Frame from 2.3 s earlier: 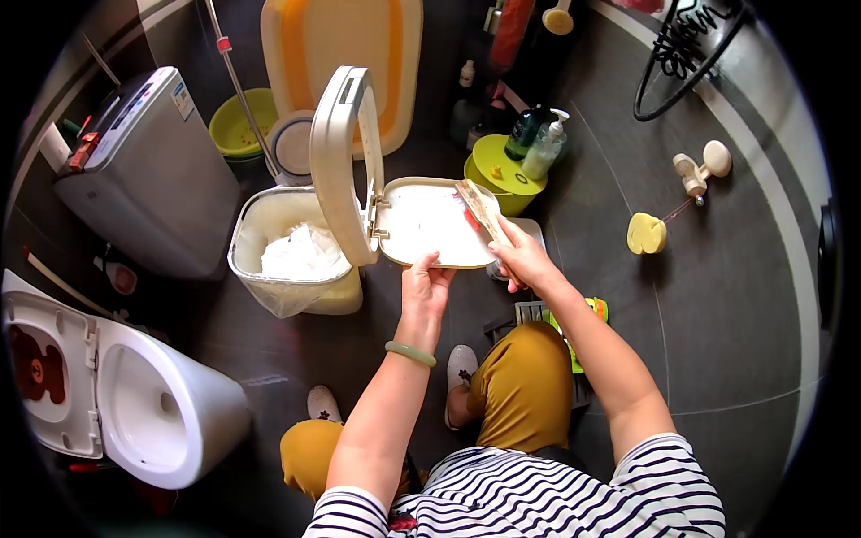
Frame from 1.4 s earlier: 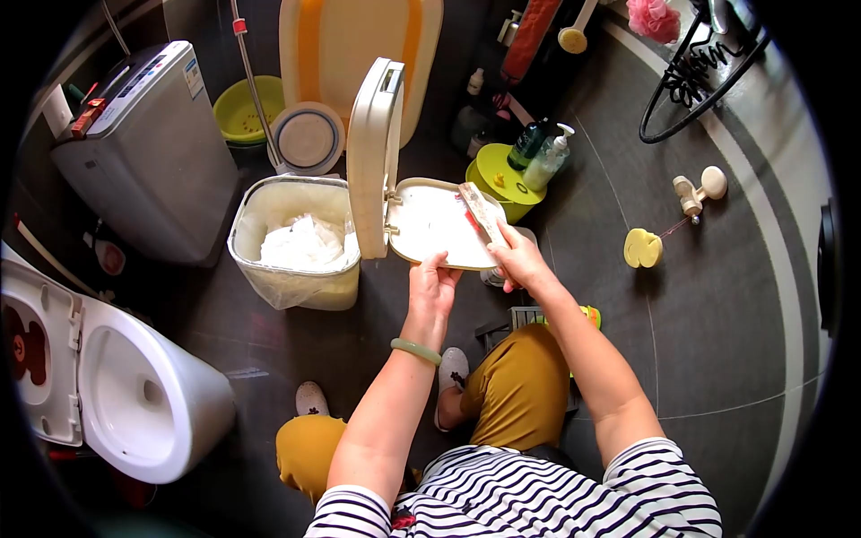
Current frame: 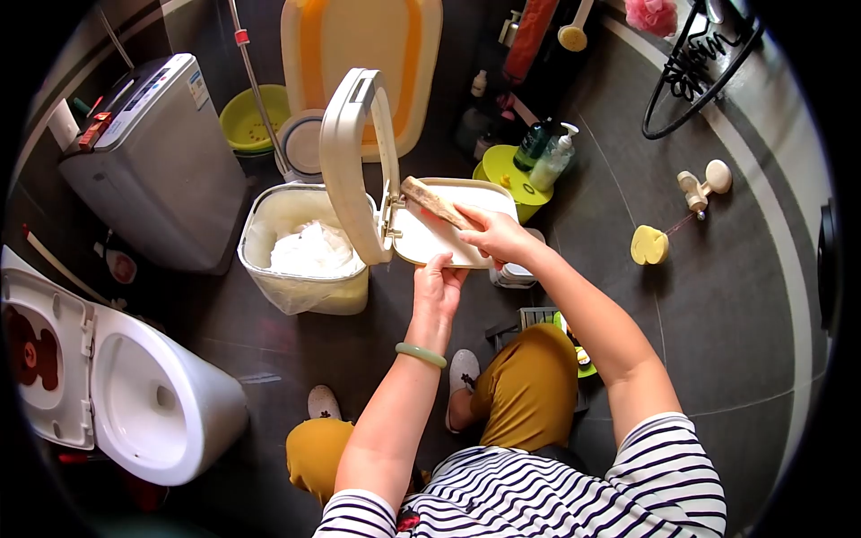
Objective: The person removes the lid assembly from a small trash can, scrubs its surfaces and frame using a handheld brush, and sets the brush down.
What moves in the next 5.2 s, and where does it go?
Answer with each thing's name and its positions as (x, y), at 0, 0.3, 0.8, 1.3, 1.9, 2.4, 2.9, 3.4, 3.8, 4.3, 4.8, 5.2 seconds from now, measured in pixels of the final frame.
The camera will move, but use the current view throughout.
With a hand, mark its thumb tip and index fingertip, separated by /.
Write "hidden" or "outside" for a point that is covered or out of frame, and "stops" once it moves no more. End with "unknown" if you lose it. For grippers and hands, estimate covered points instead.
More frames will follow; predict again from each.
wooden scrub brush with red bristles: (445, 208) (503, 216) (462, 193) (493, 182) (445, 185) (439, 189) (523, 200) (462, 183) (523, 267) (536, 241) (528, 217) (519, 212)
right hand: (453, 214)/(447, 181) (505, 222)/(503, 190) (483, 198)/(462, 165) (513, 162)/(523, 162) (467, 166)/(480, 167) (462, 169)/(474, 169) (543, 185)/(554, 186) (482, 169)/(495, 173) (549, 252)/(563, 263) (563, 224)/(576, 233) (548, 204)/(562, 205) (538, 201)/(551, 203)

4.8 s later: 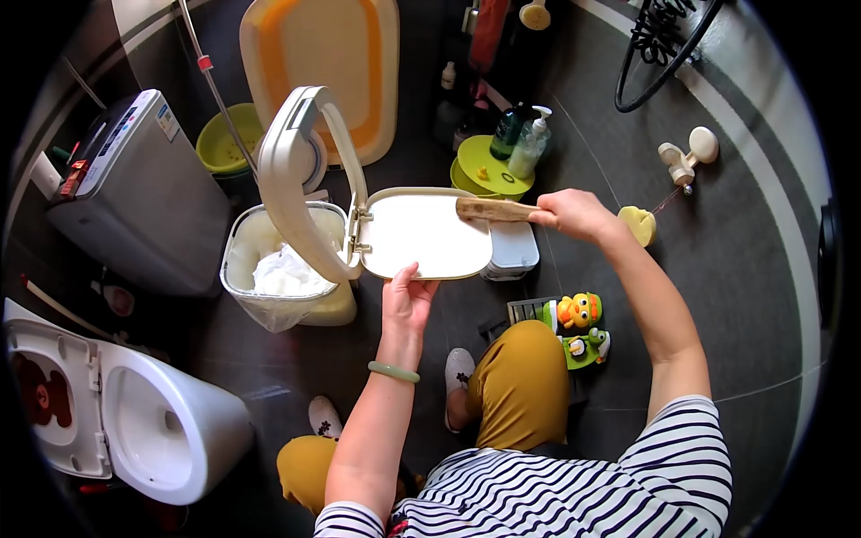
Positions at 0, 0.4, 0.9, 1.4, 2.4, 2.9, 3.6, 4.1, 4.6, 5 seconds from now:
wooden scrub brush with red bristles: (502, 210) (493, 206) (476, 255) (479, 204) (411, 247) (409, 245) (448, 206) (444, 333) (420, 357) (382, 391)
left hand: (403, 243)/(397, 226) (403, 242)/(397, 226) (402, 244)/(401, 228) (400, 243)/(398, 227) (411, 257)/(397, 225) (410, 259)/(395, 226) (411, 256)/(397, 224) (372, 282)/(365, 257) (315, 323)/(310, 306) (292, 312)/(284, 289)
right hand: (522, 194)/(538, 193) (511, 192)/(527, 192) (503, 233)/(521, 240) (494, 191)/(510, 201) (427, 230)/(451, 240) (430, 227)/(451, 233) (472, 197)/(483, 218) (479, 302)/(493, 308) (409, 338)/(428, 321) (391, 365)/(399, 353)

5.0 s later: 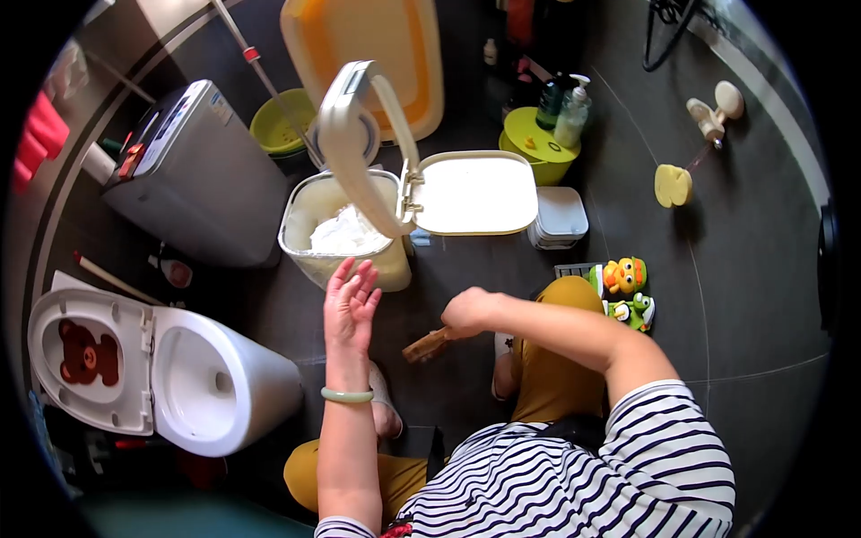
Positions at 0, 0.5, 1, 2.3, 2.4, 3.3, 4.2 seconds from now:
white hinged trash can lid assembly: (420, 188) (415, 192) (405, 198) (410, 189) (409, 192) (413, 175) (414, 171)
wooden scrub brush with red bristles: (430, 344) (465, 165) (432, 170) (447, 152) (455, 170) (427, 205) (410, 173)
left hand: (346, 257)/(339, 238) (376, 213)/(345, 187) (388, 214)/(358, 185) (393, 207)/(363, 182) (392, 207)/(364, 183) (396, 198)/(372, 176) (398, 191)/(373, 176)
right hand: (441, 317)/(449, 308) (498, 156)/(512, 162) (464, 156)/(474, 149) (477, 157)/(469, 144) (473, 183)/(468, 161) (430, 225)/(425, 189) (405, 184)/(407, 153)

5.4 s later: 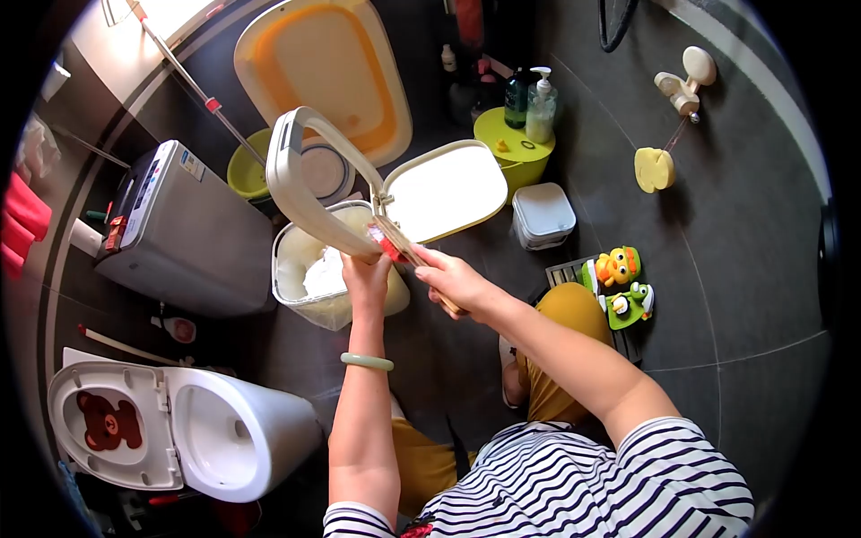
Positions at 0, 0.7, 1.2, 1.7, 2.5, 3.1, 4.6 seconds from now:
wooden scrub brush with red bristles: (408, 252) (389, 211) (393, 195) (393, 193) (400, 203) (399, 187) (417, 178)
right hand: (405, 249)/(398, 229) (380, 214)/(386, 184) (394, 204)/(390, 175) (396, 207)/(392, 173) (405, 211)/(395, 183) (409, 198)/(395, 173) (423, 182)/(404, 153)

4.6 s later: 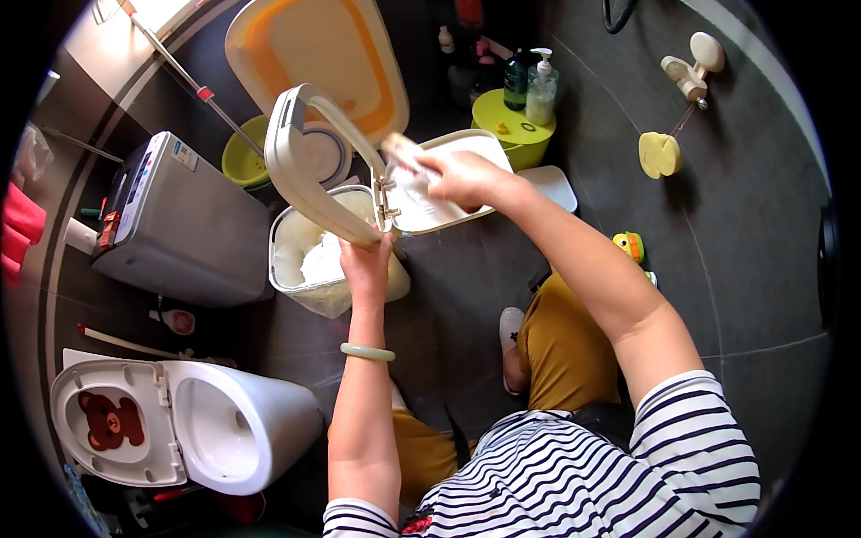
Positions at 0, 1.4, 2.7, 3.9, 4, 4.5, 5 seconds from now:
white hinged trash can lid assembly: (390, 192) (394, 188) (389, 188) (390, 182) (386, 186) (384, 185) (355, 199)
wooden scrub brush with red bristles: (414, 161) (455, 133) (393, 135) outside outside (267, 48) (298, 97)
left hand: (377, 216)/(343, 197) (377, 215)/(344, 190) (377, 211)/(348, 198) (388, 201)/(363, 192) (379, 204)/(364, 196) (392, 202)/(363, 194) (370, 169)/(350, 165)
right hand: (421, 165)/(401, 135) (472, 110)/(483, 105) (407, 122)/(425, 121) outside outside (256, 17)/(274, 5) (262, 69)/(266, 48)

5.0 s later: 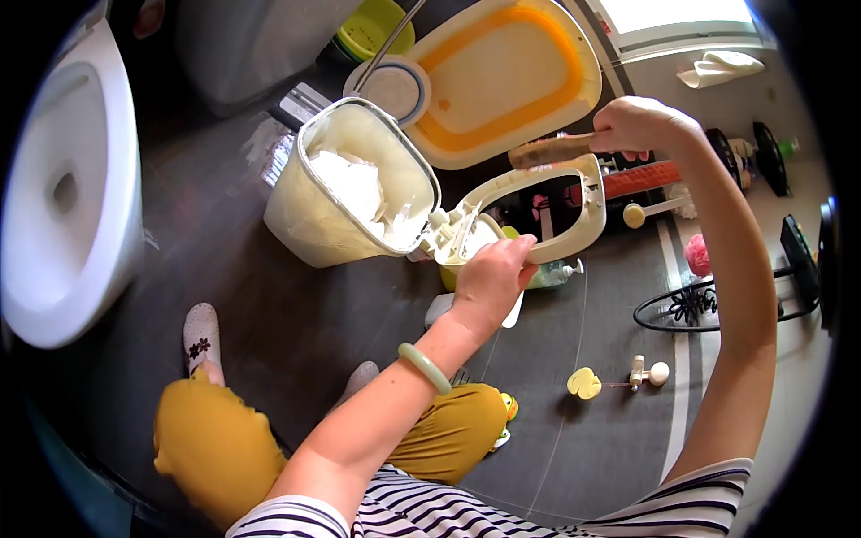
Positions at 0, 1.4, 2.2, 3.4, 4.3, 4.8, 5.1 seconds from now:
white hinged trash can lid assembly: (478, 233) (473, 236) (475, 241) (486, 262) (451, 256) stops
wooden scrub brush with red bristles: (557, 149) (511, 164) (602, 158) (652, 292) (272, 331) stops
left hand: (522, 245)/(518, 224) (520, 253)/(517, 231) (519, 259)/(519, 237) (493, 241)/(491, 197) (466, 169)/(471, 140) (420, 199)/(416, 161) (306, 218)/(304, 188)
right hand: (591, 121)/(608, 127) (525, 141)/(546, 141) (620, 134)/(635, 135) (648, 319)/(637, 334) (622, 345)/(623, 328) (652, 367)/(637, 328) (319, 345)/(314, 346)

